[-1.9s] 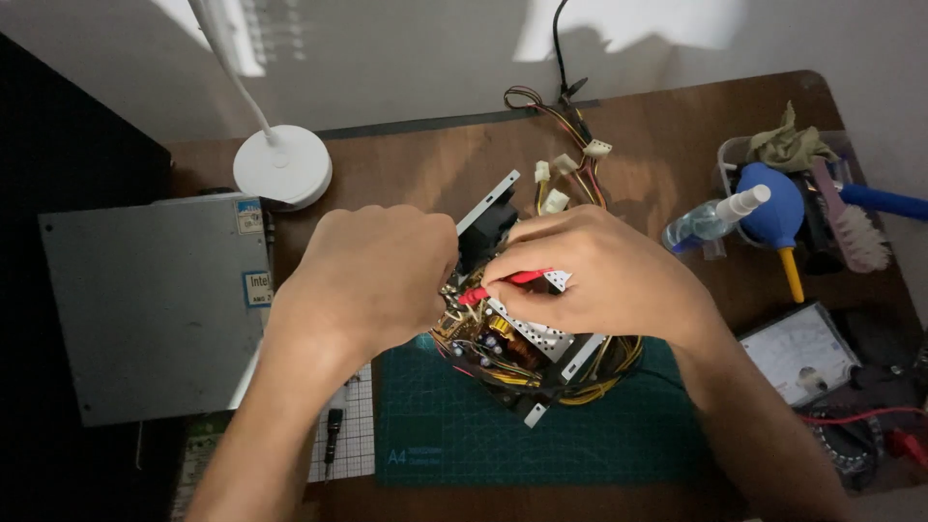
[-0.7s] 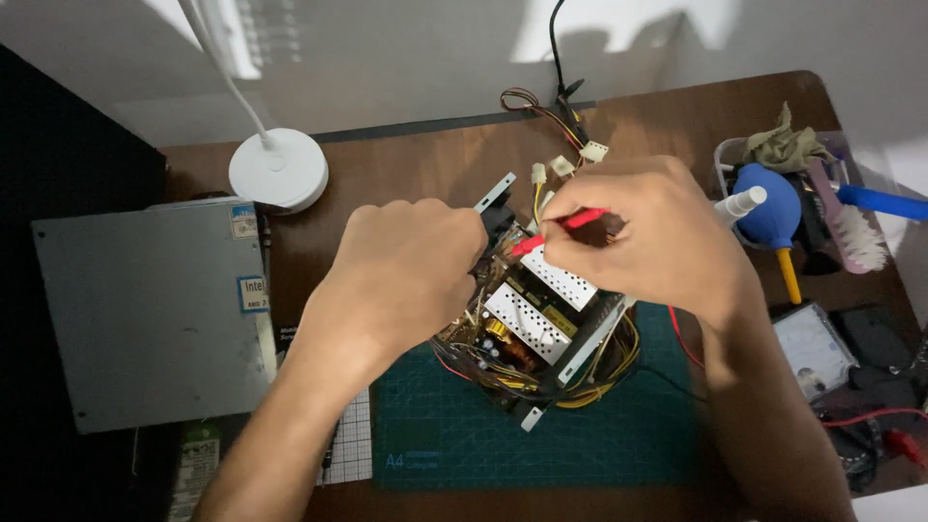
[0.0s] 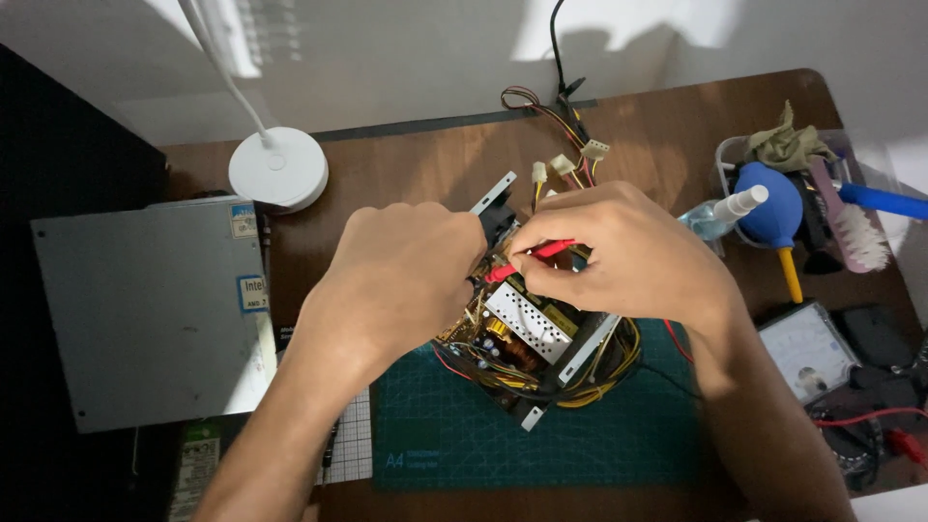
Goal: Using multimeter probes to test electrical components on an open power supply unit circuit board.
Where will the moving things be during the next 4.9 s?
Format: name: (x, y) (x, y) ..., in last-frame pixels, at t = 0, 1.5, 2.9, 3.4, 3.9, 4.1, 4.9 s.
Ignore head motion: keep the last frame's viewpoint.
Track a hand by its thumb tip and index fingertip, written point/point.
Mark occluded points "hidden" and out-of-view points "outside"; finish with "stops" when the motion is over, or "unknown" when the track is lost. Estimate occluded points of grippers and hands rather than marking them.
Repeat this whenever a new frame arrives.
red multimeter probe: (534, 257) (498, 263) (489, 277) (485, 278) (489, 274) (487, 275) (510, 254)
left hand: (432, 270)/(432, 287) (379, 268)/(396, 279) (380, 268)/(392, 285) (373, 271)/(389, 286) (376, 269)/(388, 284) (372, 272)/(388, 287) (369, 273)/(385, 296)
right hand: (517, 257)/(512, 270) (496, 270)/(476, 262) (482, 283)/(462, 282) (478, 281)/(462, 283) (480, 278)/(470, 281) (476, 279)/(463, 281) (498, 266)/(485, 260)

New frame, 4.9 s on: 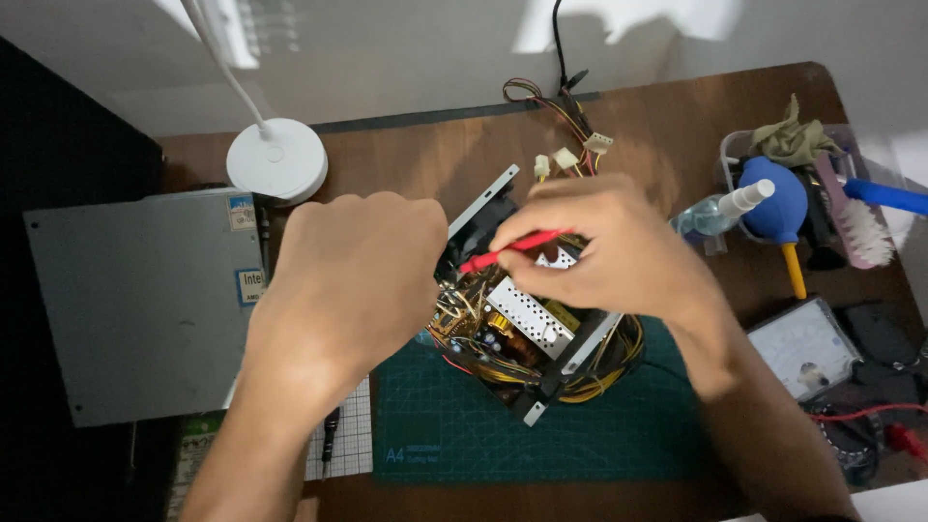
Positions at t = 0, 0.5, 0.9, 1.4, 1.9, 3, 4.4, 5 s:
red multimeter probe: (513, 248) (549, 275) (560, 289) (545, 322) (543, 343) (550, 312) stops
left hand: (370, 266)/(386, 290) (457, 319)/(489, 325) (466, 326)/(491, 331) (460, 310)/(481, 325) (465, 300)/(481, 323) stops
right hand: (501, 260)/(487, 254) (534, 293)/(550, 306) (533, 318)/(519, 319) (529, 332)/(509, 351) (519, 342)/(505, 351) (526, 324)/(521, 342) (528, 311)/(562, 343) (528, 309)/(564, 343)

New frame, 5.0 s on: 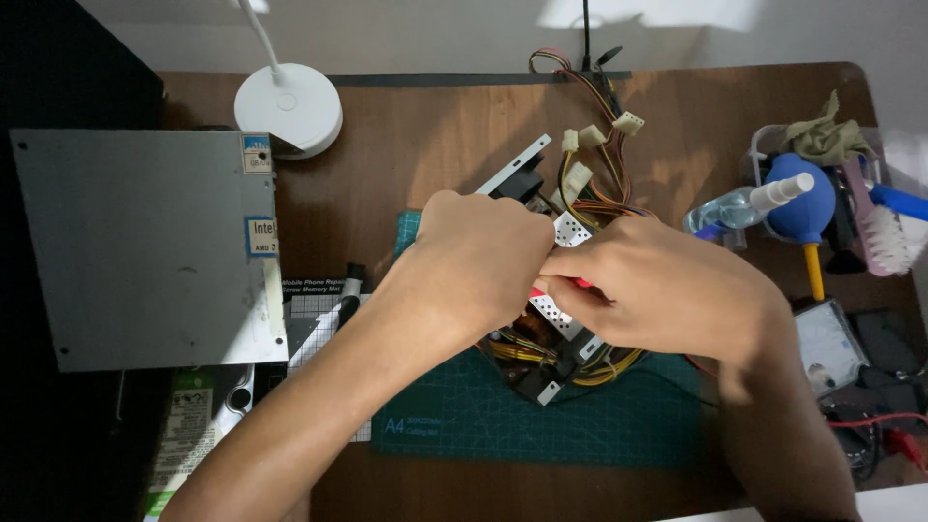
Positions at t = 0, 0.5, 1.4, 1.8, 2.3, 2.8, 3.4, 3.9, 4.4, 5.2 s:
red multimeter probe: (577, 283) (574, 274) (599, 306) (592, 306) (593, 306) (605, 297) (638, 187) (652, 191) (653, 194) (627, 200)
left hand: (485, 272)/(503, 288) (490, 275)/(506, 282) (502, 289)/(517, 299) (508, 292)/(520, 299) (505, 293)/(514, 300) (504, 298)/(499, 309) (487, 226)/(496, 241) (485, 232)/(507, 241) (511, 222)/(513, 244) (489, 250)/(518, 247)
right hand: (554, 282)/(588, 320) (545, 282)/(527, 294) (587, 321)/(590, 346) (570, 318)/(572, 337) (569, 324)/(594, 345) (589, 317)/(585, 340) (660, 214)/(628, 179) (670, 206)/(651, 200) (684, 199)/(656, 194) (644, 214)/(622, 205)

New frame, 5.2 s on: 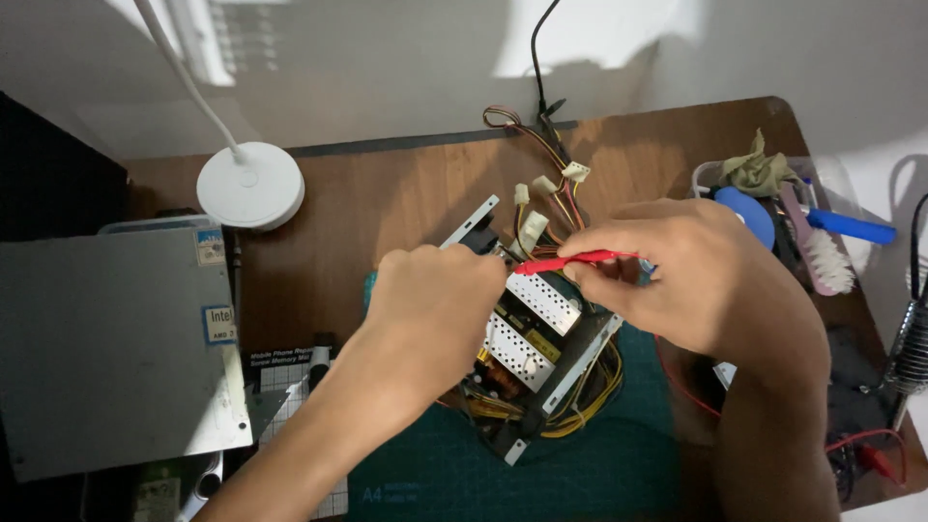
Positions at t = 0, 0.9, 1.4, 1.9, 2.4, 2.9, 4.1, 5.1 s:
red multimeter probe: (563, 262) (529, 242) (511, 241) (511, 239) (513, 244) (514, 234) (532, 247) (518, 259)
left hand: (446, 312)/(474, 306) (453, 303)/(476, 300) (446, 295)/(467, 299) (448, 301)/(471, 291) (451, 301)/(474, 289) (434, 293)/(458, 306) (445, 280)/(453, 305) (408, 286)/(402, 318)
right hand: (579, 276)/(559, 267) (528, 251)/(541, 268) (547, 242)/(528, 248) (557, 232)/(546, 251) (562, 240)/(558, 261) (536, 225)/(543, 244) (521, 256)/(531, 275) (530, 265)/(509, 254)

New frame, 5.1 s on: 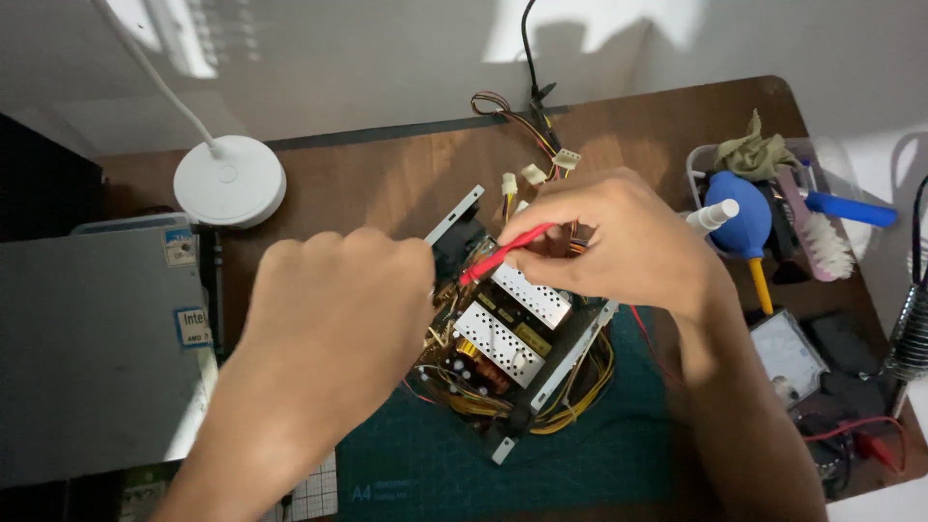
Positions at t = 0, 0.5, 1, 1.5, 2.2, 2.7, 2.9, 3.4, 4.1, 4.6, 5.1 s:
red multimeter probe: (503, 252) (473, 287) (463, 296) (475, 276) (514, 252) (515, 275) (517, 281) (522, 278) (522, 312) (523, 322) (525, 326)
left hand: (389, 283)/(383, 316) (337, 307)/(351, 348) (346, 304)/(354, 338) (363, 325)/(363, 353) (397, 339)/(434, 337) (397, 340)/(434, 339) (388, 335)/(435, 343) (397, 372)/(431, 392) (408, 364)/(440, 375) (417, 363)/(440, 374) (417, 357)/(443, 371)
right hand: (517, 258)/(494, 247) (473, 293)/(455, 280) (464, 305)/(446, 293) (474, 280)/(460, 278) (491, 257)/(503, 275) (493, 284)/(514, 306) (492, 290)/(498, 305) (501, 292)/(514, 308) (492, 342)/(503, 357) (481, 353)/(492, 365) (483, 358)/(472, 365)

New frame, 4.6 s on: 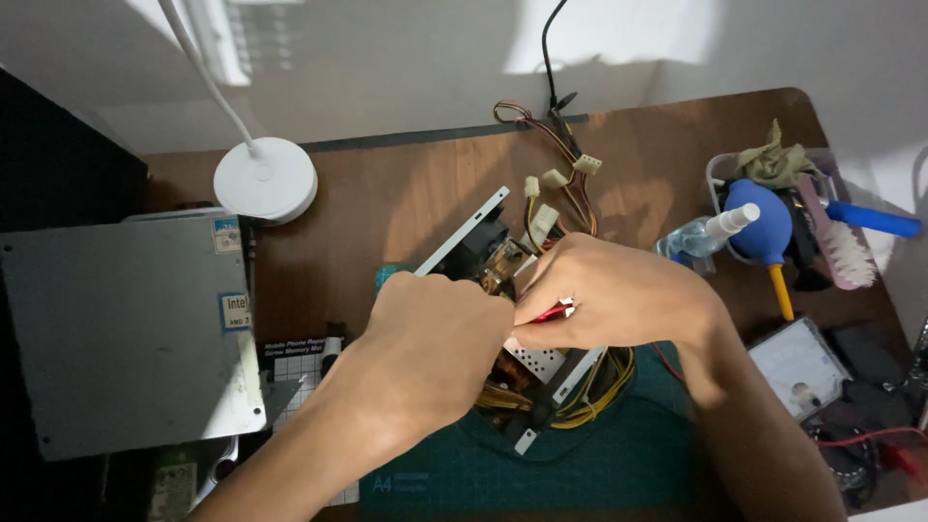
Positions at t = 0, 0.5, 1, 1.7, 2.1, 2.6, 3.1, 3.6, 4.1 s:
red multimeter probe: (547, 315) (548, 318) (530, 334) (572, 237) (545, 226) (553, 266) (557, 299) (557, 294) (554, 266)
black multimeter probe: hidden hidden hidden (508, 244) (445, 290) (441, 275) (457, 262) (468, 276) (469, 322)
open power supply unit with cables: (518, 335) (518, 335) (518, 335) (518, 335) (518, 335) (524, 335) (520, 356) stops
left hand: (441, 354)/(464, 365) (441, 348)/(467, 362) (464, 364)/(454, 362) (508, 271)/(495, 282) (449, 306)/(440, 285) (440, 287)/(434, 271) (461, 261)/(456, 241) (459, 306)/(452, 317) (472, 336)/(448, 343)
right hand: (506, 343)/(516, 356) (508, 348)/(496, 354) (516, 339)/(492, 346) (571, 252)/(573, 243) (574, 235)/(553, 224) (580, 292)/(571, 281) (579, 336)/(562, 326) (575, 320)/(548, 287) (589, 261)/(566, 254)

